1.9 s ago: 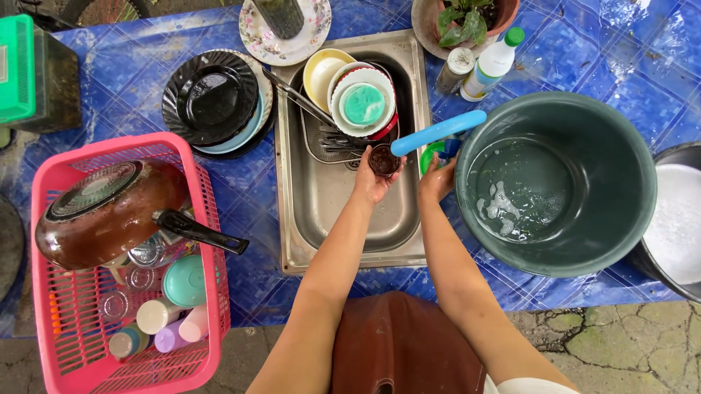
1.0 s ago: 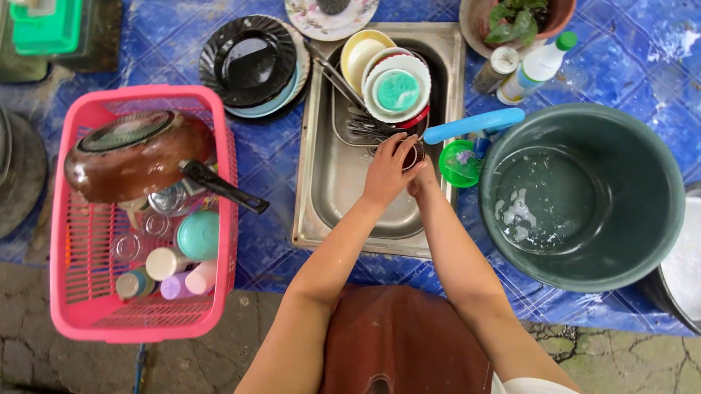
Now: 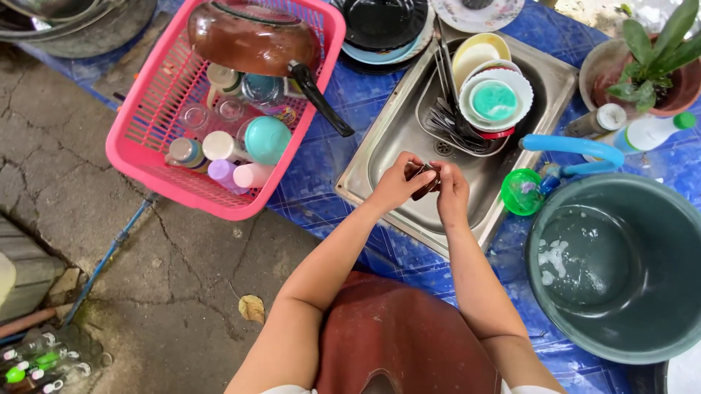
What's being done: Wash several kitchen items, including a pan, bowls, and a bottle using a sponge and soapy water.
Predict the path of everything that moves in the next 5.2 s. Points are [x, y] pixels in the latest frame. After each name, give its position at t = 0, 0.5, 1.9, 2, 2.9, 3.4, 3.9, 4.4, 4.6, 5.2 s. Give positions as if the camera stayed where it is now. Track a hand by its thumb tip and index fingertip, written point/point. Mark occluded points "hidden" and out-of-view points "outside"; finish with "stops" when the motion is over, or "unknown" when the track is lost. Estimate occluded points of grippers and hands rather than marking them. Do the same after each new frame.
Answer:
small brown cup: [422, 178] [356, 160] [251, 132] [250, 132] [258, 143] [242, 145] stops
teal plastic bowl: [267, 140] [267, 140] [263, 126] [261, 125] [262, 126] [268, 127] stops
pale pink tumbler: [252, 175] [252, 175] [252, 175] [252, 175] [252, 175] [292, 148] [249, 178] stops
small white soap bowl: [494, 101] [494, 101] [494, 101] [494, 101] [494, 101] [494, 101] [494, 101] [494, 101] [494, 101] [482, 113]
green sponge: [494, 100] [494, 100] [494, 100] [494, 100] [494, 100] [494, 100] [494, 100] [494, 100] [494, 100] [484, 111]
left hand: [432, 176]/[417, 165] [362, 158]/[358, 148] [257, 149]/[250, 118] [257, 150]/[248, 117] [257, 147]/[257, 134] [272, 152]/[265, 147] [387, 211]/[379, 201] [461, 174]/[463, 165] [470, 150]/[474, 142] [466, 102]/[464, 97]
right hand: [446, 167]/[432, 166] [352, 180]/[358, 142] [257, 144]/[247, 110] [259, 143]/[245, 106] [266, 141]/[255, 110] [277, 143]/[273, 131] [399, 204]/[400, 199] [467, 181]/[470, 177] [477, 155]/[480, 151] [495, 113]/[512, 107]

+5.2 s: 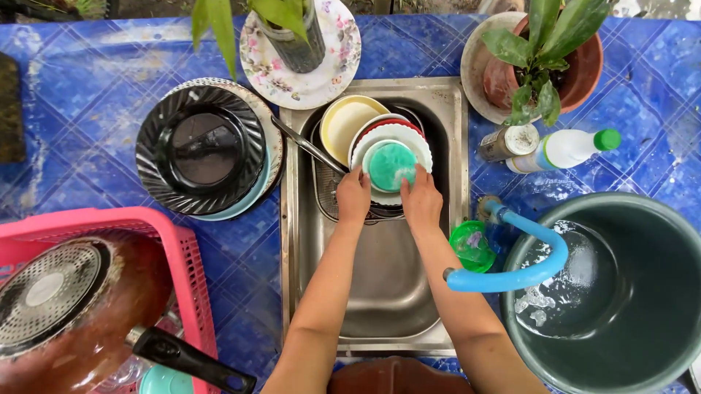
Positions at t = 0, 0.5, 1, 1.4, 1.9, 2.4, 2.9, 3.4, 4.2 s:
small white soap bowl: [390, 166] [392, 187] [388, 262] [394, 274] stops
green sponge: [390, 166] [393, 188] [390, 268] [397, 285] [401, 281] [401, 279] [396, 274] [395, 282] [435, 273]
white scalloped bowl: [391, 160] [391, 160] [391, 160] [391, 160] [402, 151] [412, 155] [386, 208] [385, 270] [413, 311]
left hand: [367, 174]/[361, 167] [366, 195]/[362, 187] [371, 274]/[370, 269] [374, 267]/[372, 259] [400, 196]/[400, 191] [417, 175]/[416, 169] [354, 210]/[363, 207] [375, 284]/[380, 281] [391, 314]/[399, 312]
right hand: [404, 180]/[418, 163] [408, 200]/[423, 178] [407, 272]/[417, 260] [410, 287]/[412, 271] [413, 303]/[404, 293] [409, 298]/[402, 291] [403, 289]/[401, 285] [398, 302]/[402, 297] [445, 289]/[430, 271]

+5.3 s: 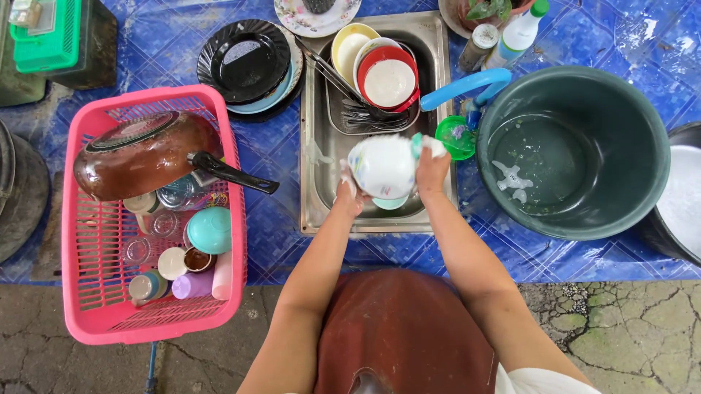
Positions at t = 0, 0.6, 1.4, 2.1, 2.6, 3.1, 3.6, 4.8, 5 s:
green sponge: [425, 147] [396, 177] [408, 143] [396, 138] [416, 129] [379, 176] [382, 163] [488, 176] [525, 179]
white scalloped bowl: [382, 167] [374, 162] [411, 162] [417, 162] [398, 161] [409, 158] [413, 158] [518, 145] [561, 149]
left hand: [343, 161]/[365, 163] [351, 178]/[360, 171] [385, 183]/[383, 158] [389, 185]/[393, 171] [379, 184]/[381, 169] [381, 177]/[383, 164] [383, 177]/[385, 163] [464, 164]/[466, 145] [513, 171]/[511, 152]
right hand: [425, 141]/[425, 143] [394, 184]/[391, 172] [405, 152]/[397, 137] [396, 150]/[394, 135] [411, 143]/[406, 134] [382, 160]/[382, 142] [375, 173]/[383, 149] [471, 195]/[476, 172] [522, 180]/[527, 165]

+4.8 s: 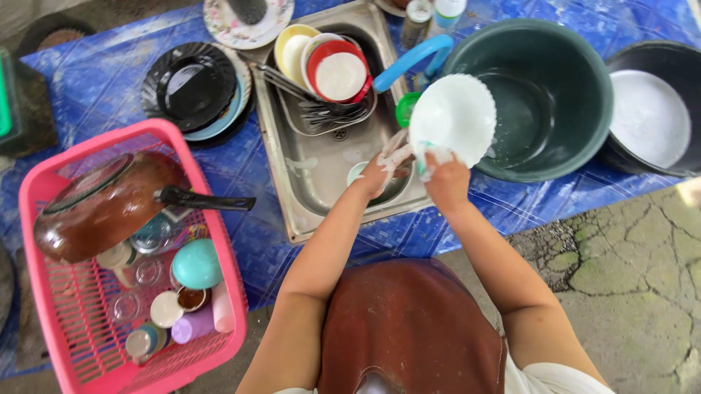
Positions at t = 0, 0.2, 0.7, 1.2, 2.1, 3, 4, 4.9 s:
green sponge: [434, 156] [466, 151] [481, 140] [375, 133] [340, 106] [350, 151] [341, 170] [351, 187]
white scalloped bowl: [452, 120] [490, 116] [510, 131] [472, 142] stops
small red lid: [360, 93] [360, 93] [360, 93] [360, 93] [352, 120] [334, 169] [340, 190] [351, 165]
left hand: [409, 150]/[407, 131] [454, 146]/[450, 129] [453, 143]/[455, 137] [350, 136]/[352, 132] [344, 122]/[354, 118] [316, 152]/[320, 154] [328, 165]/[341, 150] [330, 162]/[349, 147]
right hand: [424, 178]/[422, 155] [464, 152]/[465, 138] [482, 145]/[484, 138] [366, 131]/[372, 127] [339, 106]/[342, 87] [342, 151]/[336, 152] [340, 181]/[334, 167] [346, 191]/[341, 177]

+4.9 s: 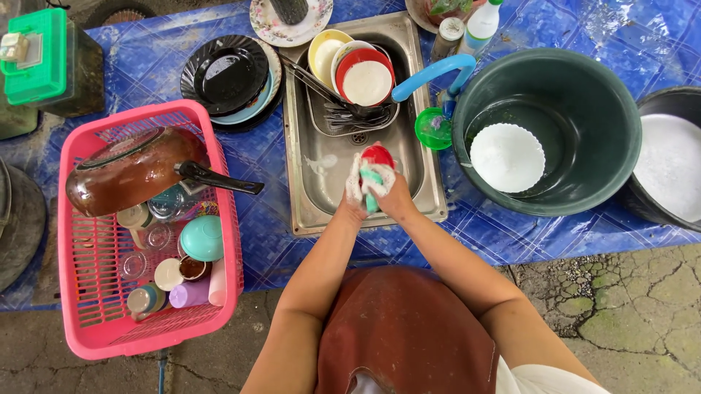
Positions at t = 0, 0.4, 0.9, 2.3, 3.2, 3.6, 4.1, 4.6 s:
green sponge: [372, 182] [372, 189] [406, 181] [374, 125] [378, 119] [386, 106] [382, 137] [394, 164]
small red lid: [377, 162] [369, 160] [402, 152] [492, 169] stops
white saucer: [367, 83] [367, 83] [367, 83] [367, 83] [369, 101] [364, 110] [372, 157] [376, 183]
left hand: [357, 154]/[377, 143] [354, 153]/[367, 139] [402, 155]/[406, 141] [360, 115]/[362, 111] [359, 128]/[367, 116] [359, 134]/[363, 125] [378, 173]/[368, 153] [383, 189]/[379, 173]
right hand: [367, 184]/[365, 171] [371, 186]/[367, 173] [402, 176]/[400, 169] [375, 119]/[375, 114] [383, 110]/[388, 109] [395, 103]/[393, 104] [364, 153]/[363, 140] [385, 160]/[382, 154]

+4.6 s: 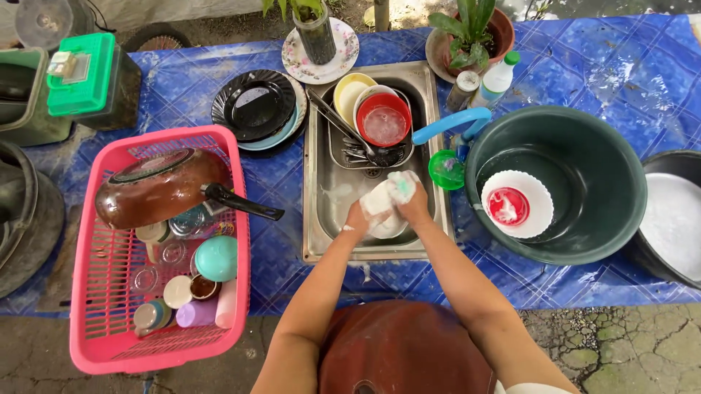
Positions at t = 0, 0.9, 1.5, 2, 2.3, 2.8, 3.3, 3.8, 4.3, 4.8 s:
green sponge: [402, 188] [406, 179] [399, 211] [378, 187] [392, 182] [366, 194] [390, 181] [379, 199] [380, 190] [381, 212]
white saucer: [382, 206] [373, 194] [367, 218] [392, 213] [383, 205] [380, 193] [387, 205] [385, 201] [381, 192] [380, 185]
left hand: [388, 212]/[385, 196] [369, 201]/[365, 191] [362, 209]/[373, 208] [364, 197]/[364, 195] [362, 196]/[364, 193] [360, 196]/[358, 186] [369, 196]/[367, 186] [365, 186]/[366, 183] [358, 188]/[354, 180] [357, 192]/[351, 178]
right hand: [393, 184]/[390, 178] [400, 176]/[400, 173] [391, 214]/[393, 201] [382, 208]/[381, 194] [392, 201]/[386, 192] [374, 210]/[371, 197] [385, 194]/[385, 186] [382, 194]/[381, 185] [382, 201]/[380, 195] [380, 220]/[378, 212]

